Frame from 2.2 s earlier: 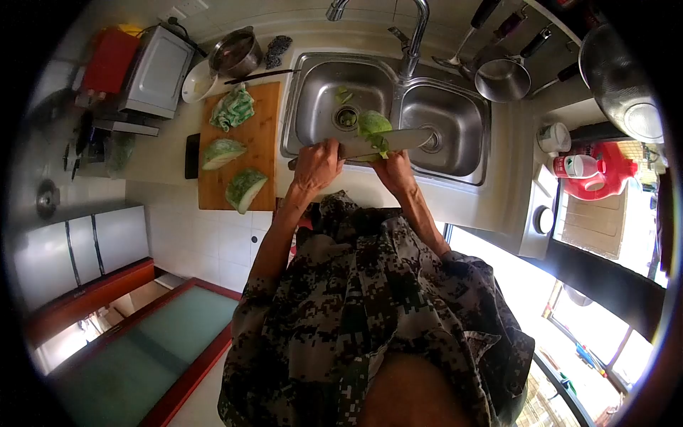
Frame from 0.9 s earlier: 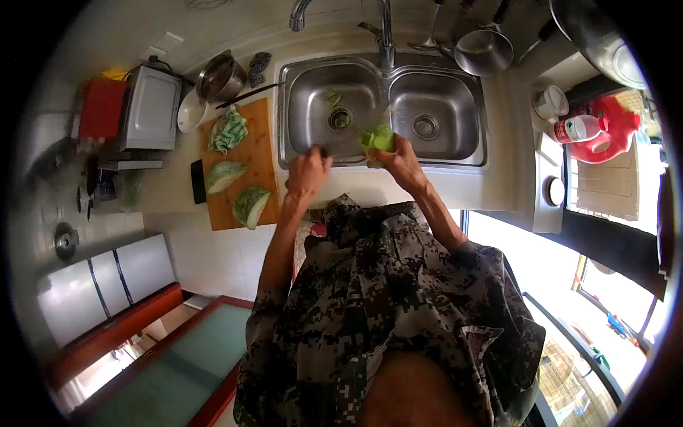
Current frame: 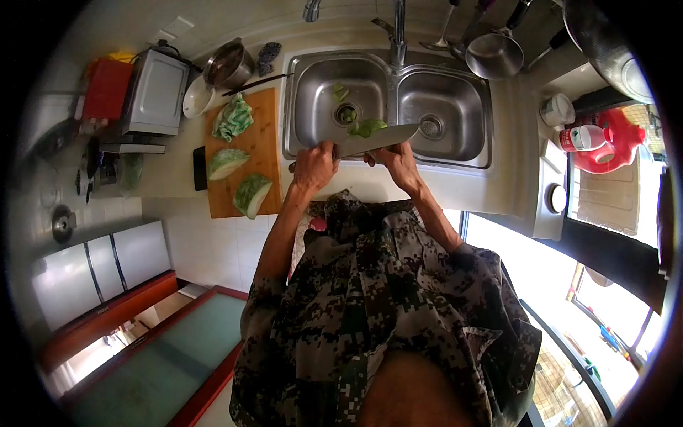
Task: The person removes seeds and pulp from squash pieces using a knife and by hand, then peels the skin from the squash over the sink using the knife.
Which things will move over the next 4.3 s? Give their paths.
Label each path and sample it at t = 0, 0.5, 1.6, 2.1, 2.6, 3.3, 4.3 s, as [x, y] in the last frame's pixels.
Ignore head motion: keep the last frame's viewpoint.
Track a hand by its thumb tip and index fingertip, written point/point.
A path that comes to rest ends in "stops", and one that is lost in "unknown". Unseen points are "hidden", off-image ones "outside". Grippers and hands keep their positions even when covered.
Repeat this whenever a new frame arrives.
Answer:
large kitchen knife with brown handle: [359, 144] [324, 129] [325, 122] [369, 145] [360, 141] [360, 159] [323, 127]
light green squash wedge: [370, 130] [380, 143] [375, 144] [375, 144] [372, 146] [358, 142] [375, 143]
left hand: [336, 155]/[329, 149] [314, 147]/[305, 153] [316, 148]/[308, 154] [349, 159]/[341, 152] [337, 156]/[328, 155] [333, 165]/[327, 159] [313, 155]/[304, 157]
right hand: [373, 149]/[370, 147] [382, 149]/[378, 144] [373, 159]/[373, 150] [371, 162]/[368, 144] [364, 159]/[363, 143] [360, 162]/[357, 159] [375, 162]/[371, 157]

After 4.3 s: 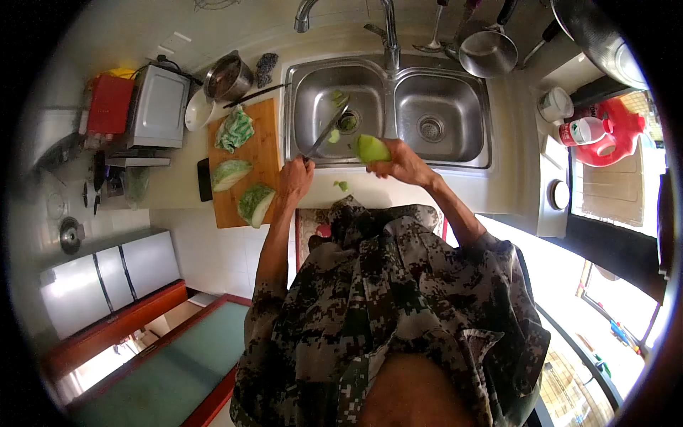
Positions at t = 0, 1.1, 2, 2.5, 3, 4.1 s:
large kitchen knife with brown handle: [322, 136] [364, 158] [357, 148] [337, 135] [365, 157] [320, 136]
left hand: [313, 163]/[305, 165] [344, 169]/[333, 166] [338, 163]/[329, 161] [327, 157]/[319, 162] [344, 168]/[334, 165] [313, 162]/[306, 171]

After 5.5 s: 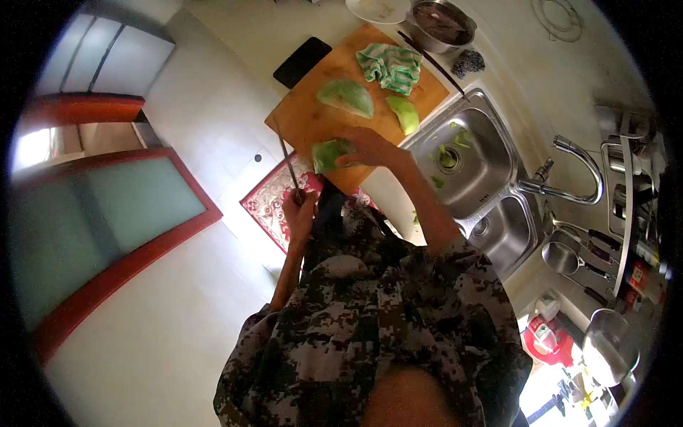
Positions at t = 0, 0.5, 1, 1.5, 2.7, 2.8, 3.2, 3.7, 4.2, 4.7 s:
large kitchen knife with brown handle: [289, 164] [293, 146] [294, 144] [405, 140] [494, 208] [488, 203] [482, 197] [481, 179] [463, 171] [460, 179]
half-moon squash slice with pale flesh: [333, 151] [339, 139] [357, 140] [466, 203] [505, 276] [502, 273] [500, 265] [499, 241] [483, 234] [468, 236]
left hand: [314, 193]/[311, 201] [330, 161]/[329, 166] [329, 159]/[325, 168] [419, 191]/[418, 185] [481, 242]/[466, 235] [478, 236]/[464, 232] [477, 229]/[465, 229] [484, 209]/[470, 204] [463, 211]/[451, 204] [458, 213]/[446, 206]
right hand: [339, 159]/[333, 130] [341, 155]/[340, 131] [362, 145]/[368, 139] [467, 198]/[444, 188] [489, 247]/[480, 230] [487, 244]/[478, 227] [484, 231]/[477, 218] [488, 208]/[479, 196] [477, 210]/[471, 196] [468, 207]/[464, 206]

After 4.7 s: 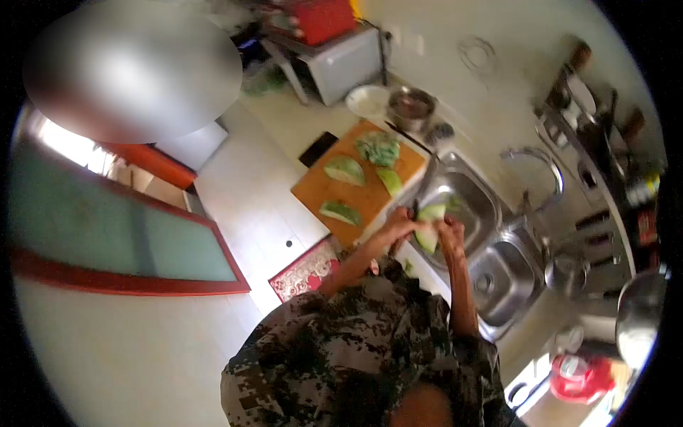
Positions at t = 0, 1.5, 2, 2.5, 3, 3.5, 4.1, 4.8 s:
large kitchen knife with brown handle: [420, 194] [434, 196] [435, 199] [429, 197] [442, 197] [437, 196] stops
half-moon squash slice with pale flesh: [429, 226] [438, 225] [435, 224] [446, 219] [449, 222] [445, 216] stops
left hand: [426, 222]/[417, 223] [435, 219]/[424, 219] [438, 218]/[427, 220] [431, 222]/[425, 224] [445, 225]/[440, 228] [444, 218]/[440, 222] [441, 218]/[436, 224] [441, 213]/[436, 218]
right hand: [436, 220]/[435, 221] [447, 225]/[442, 223] [437, 226]/[436, 222] [450, 223]/[447, 221] [453, 225]/[450, 221] [448, 218]/[444, 216] [443, 220]/[441, 215] [442, 218]/[441, 216]

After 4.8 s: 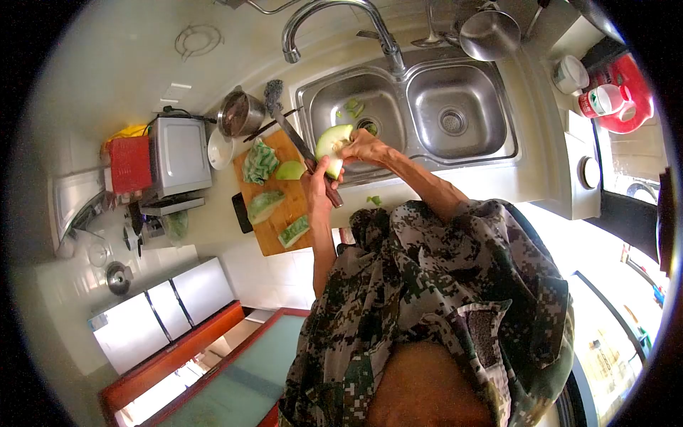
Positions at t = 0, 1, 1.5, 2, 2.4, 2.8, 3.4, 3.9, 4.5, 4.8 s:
large kitchen knife with brown handle: [304, 152] [305, 158] [307, 152] [298, 154] [309, 155] [316, 160] [314, 156] [316, 157] [309, 155] [308, 154]
left hand: [327, 157]/[332, 161] [328, 159]/[335, 161] [318, 149]/[330, 148] [310, 157]/[323, 155] [323, 157]/[336, 156] [329, 156]/[340, 156] [325, 154]/[336, 154] [327, 155]/[339, 154] [324, 159]/[335, 159] [325, 161]/[335, 162]
right hand: [336, 152]/[336, 150] [334, 150]/[335, 150] [336, 132]/[330, 139] [334, 146]/[331, 137] [332, 142]/[336, 148] [335, 143]/[338, 150] [335, 136]/[337, 146] [336, 136]/[337, 143] [336, 145]/[342, 155] [336, 148]/[344, 157]

